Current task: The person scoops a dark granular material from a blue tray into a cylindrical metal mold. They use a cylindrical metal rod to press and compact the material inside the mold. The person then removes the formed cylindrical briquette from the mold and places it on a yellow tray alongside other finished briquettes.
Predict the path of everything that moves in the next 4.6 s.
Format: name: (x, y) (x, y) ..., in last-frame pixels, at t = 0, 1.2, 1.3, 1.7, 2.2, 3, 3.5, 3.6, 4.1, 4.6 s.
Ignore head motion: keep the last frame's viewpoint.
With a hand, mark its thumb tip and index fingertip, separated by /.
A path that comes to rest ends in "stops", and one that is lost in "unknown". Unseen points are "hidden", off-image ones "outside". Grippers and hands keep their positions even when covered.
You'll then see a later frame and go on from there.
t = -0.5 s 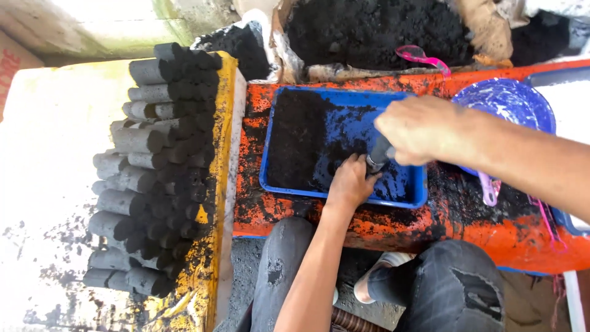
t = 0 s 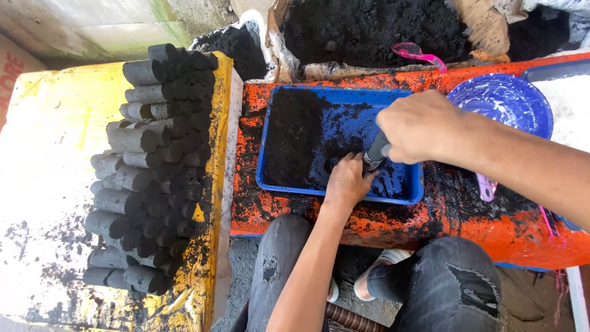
shiny metal cylindrical mold: (369, 163) (369, 162) (367, 162) (372, 163) (378, 168) (356, 179) (365, 174) (365, 175) (366, 176) (371, 184)
dark pressing rod: (380, 145) (378, 143) (378, 144) (387, 143) (406, 158) (378, 233) stops
left hand: (374, 176)/(361, 159) (373, 174)/(363, 157) (372, 175)/(362, 157) (375, 176)/(365, 161) (380, 184)/(380, 153) (365, 154)/(370, 163) (384, 166)/(375, 167) (384, 167)/(376, 168) (385, 169)/(377, 170) (392, 175)/(382, 177)
right hand: (394, 152)/(406, 147) (387, 147)/(396, 138) (391, 149)/(396, 139) (395, 150)/(391, 135) (388, 164)/(414, 164) (370, 251)/(384, 247) (367, 237)/(369, 249) (366, 235)/(367, 249) (367, 230)/(366, 244) (368, 222)/(367, 237)

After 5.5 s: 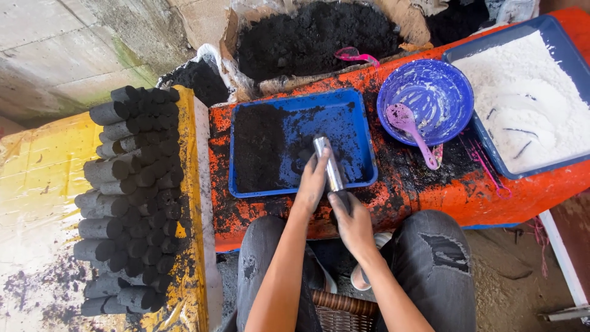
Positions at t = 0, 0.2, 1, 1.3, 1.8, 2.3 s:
shiny metal cylindrical mold: (328, 164) (345, 153) (350, 148) (335, 155) (317, 156) (317, 156)
dark pressing rod: (343, 202) (353, 196) (367, 185) (349, 195) (339, 205) (346, 202)
black cylindrical briquette: (307, 155) (292, 147) (314, 152) (312, 139) (300, 141) (299, 143)
left hand: (344, 139)/(331, 151) (301, 144)/(297, 143) (324, 156)/(313, 145) (331, 132)/(322, 125) (317, 134)/(309, 135) (314, 133)/(306, 136)
right hand: (332, 194)/(330, 206) (345, 186)/(339, 197) (358, 179)/(357, 190) (339, 184)/(338, 202) (346, 198)/(332, 219) (362, 202)/(354, 216)

